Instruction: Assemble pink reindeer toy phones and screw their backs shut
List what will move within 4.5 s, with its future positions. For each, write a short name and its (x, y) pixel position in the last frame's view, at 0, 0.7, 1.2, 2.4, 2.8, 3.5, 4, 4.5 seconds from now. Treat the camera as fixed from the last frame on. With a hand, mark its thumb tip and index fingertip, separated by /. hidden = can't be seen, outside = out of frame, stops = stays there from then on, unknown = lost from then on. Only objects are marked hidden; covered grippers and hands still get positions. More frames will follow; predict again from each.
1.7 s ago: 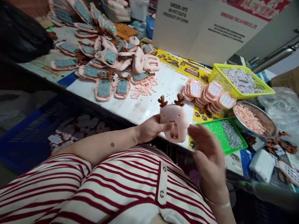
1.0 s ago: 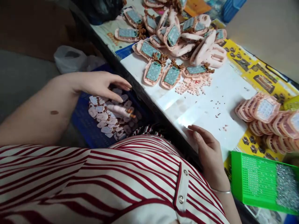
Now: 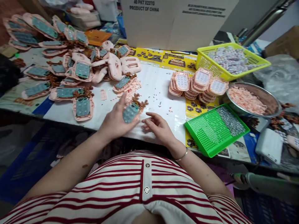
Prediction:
pink antlered phone back shell with circuit board: (132, 113) (140, 122) (140, 130) (134, 119) (136, 116) (144, 117) (140, 127) (142, 120)
pink phone front shell with keypad: (202, 78) (203, 79) (180, 93) (154, 121) (147, 117) (147, 118) (147, 126) (145, 122)
left hand: (137, 118)/(123, 91) (135, 113)/(145, 108) (135, 123)/(149, 113) (134, 119)/(143, 114) (135, 104)/(140, 105) (145, 109)/(144, 101) (143, 115)/(149, 112) (148, 116)/(146, 111)
right hand: (145, 120)/(145, 116) (204, 88)/(198, 87) (183, 108)/(177, 106) (160, 124)/(151, 112) (145, 124)/(149, 107) (140, 128)/(147, 107) (145, 135)/(139, 119) (146, 126)/(146, 116)

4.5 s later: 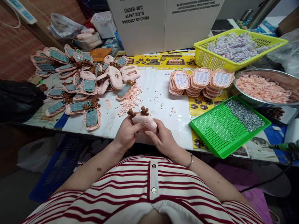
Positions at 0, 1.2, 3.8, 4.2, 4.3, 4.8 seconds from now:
pink antlered phone back shell with circuit board: (143, 123) (160, 114) (179, 143) stops
pink phone front shell with keypad: (146, 126) (162, 117) (179, 144) stops
grey electric screwdriver: (290, 149) (290, 149) hidden (271, 136) (266, 132) (268, 139)
left hand: (146, 119)/(145, 114) (158, 123)/(158, 112) (186, 142)/(185, 137) stops
right hand: (146, 130)/(146, 119) (166, 114)/(159, 109) unknown

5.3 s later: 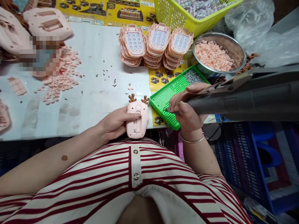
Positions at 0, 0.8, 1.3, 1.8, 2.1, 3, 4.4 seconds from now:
pink antlered phone back shell with circuit board: (137, 119) (135, 121) (135, 121) (125, 121) (128, 123) (129, 122) (133, 123)
pink phone front shell with keypad: (137, 120) (135, 122) (135, 123) (125, 122) (128, 125) (129, 123) (133, 125)
grey electric screwdriver: (238, 101) (206, 105) (190, 79) hidden hidden hidden hidden
left hand: (142, 116)/(145, 108) (143, 120)/(142, 111) (142, 120)/(144, 112) (132, 115)/(125, 90) (139, 120)/(138, 118) (140, 120)/(139, 114) (139, 121)/(138, 109)
right hand: (178, 104)/(182, 86) (154, 117)/(167, 92) (128, 99)/(135, 77) (150, 90)/(155, 67) (146, 98)/(154, 74) (150, 114)/(161, 88) (175, 130)/(194, 102)

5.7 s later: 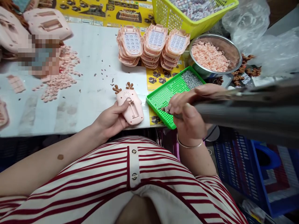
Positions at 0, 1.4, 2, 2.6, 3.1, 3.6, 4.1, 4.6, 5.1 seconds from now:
pink antlered phone back shell with circuit board: (130, 106) (134, 104) (133, 104) (134, 103) (134, 101) (134, 102) (96, 121) (88, 109) (35, 130)
pink phone front shell with keypad: (130, 108) (134, 106) (133, 106) (134, 105) (135, 103) (134, 104) (97, 123) (89, 111) (36, 132)
grey electric screwdriver: (238, 112) (213, 104) (221, 81) hidden (178, 126) hidden (169, 104) stops
left hand: (130, 103)/(131, 95) (136, 100)/(135, 92) (135, 99)/(134, 92) (137, 99)/(135, 92) (138, 99)/(134, 93) (137, 98)/(135, 92) (95, 128)/(104, 102) (77, 117)/(90, 103) (26, 131)/(42, 113)
right hand: (179, 108)/(188, 91) (162, 115)/(167, 94) (167, 95)/(174, 82) (150, 123)/(162, 101) (120, 122)/(132, 112) (141, 130)/(150, 110) (121, 139)/(128, 105) (95, 124)/(102, 114) (93, 123)/(92, 110)

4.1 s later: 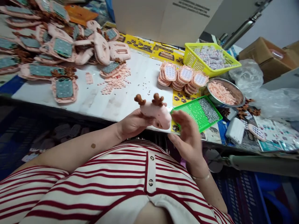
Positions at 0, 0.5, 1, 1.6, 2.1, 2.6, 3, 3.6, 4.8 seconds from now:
pink antlered phone back shell with circuit board: (156, 116) (144, 108) (106, 112) hidden hidden hidden hidden hidden hidden
pink antlered phone back shell with circuit board: (64, 89) (64, 89) (64, 89) (68, 83) (125, 102) (131, 103) (125, 97) (117, 97) (135, 102)
pink phone front shell with keypad: (156, 117) (144, 109) (107, 114) hidden hidden hidden hidden hidden hidden
pink phone front shell with keypad: (170, 72) (170, 72) (170, 72) (170, 72) (170, 72) (170, 72) (172, 70) (136, 96) (159, 103)
left hand: (159, 119)/(162, 106) (145, 111)/(149, 104) (107, 111)/(111, 103) (84, 88)/(51, 69) (133, 110)/(117, 80) (125, 87)/(142, 98) (116, 78)/(135, 90) (102, 74)/(124, 76) (134, 86)/(144, 96)
right hand: (168, 132)/(173, 112) (145, 119)/(145, 114) (139, 119)/(136, 110) (140, 117)/(138, 117) (136, 97)/(135, 99) (149, 89)/(150, 93) (176, 82)/(170, 83) (141, 112)/(137, 111) (163, 102)/(151, 99)

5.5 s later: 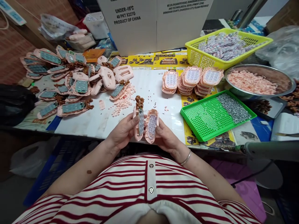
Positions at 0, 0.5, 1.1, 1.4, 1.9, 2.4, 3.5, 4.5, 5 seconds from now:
pink antlered phone back shell with circuit board: (139, 122) (146, 120) (150, 123) (146, 135) (147, 127) (157, 116) (150, 122) (159, 128) (165, 132)
pink phone front shell with keypad: (151, 126) (153, 124) (156, 125) (157, 133) (151, 129) (155, 120) (150, 125) (166, 130) (174, 134)
grey electric screwdriver: (271, 150) (271, 150) (271, 150) (271, 150) (271, 150) (271, 150) (271, 150) (271, 150) outside
green perforated screw tray: (218, 114) (218, 114) (218, 114) (218, 114) (218, 114) (218, 114) (218, 114) (213, 121) (219, 125)
right hand: (154, 124)/(147, 114) (142, 131)/(143, 113) (144, 136)/(146, 114) (150, 141)/(142, 132) (150, 131)/(147, 122) (162, 116)/(159, 110) (155, 124)/(153, 116) (190, 150)/(195, 137) outside/(288, 141)

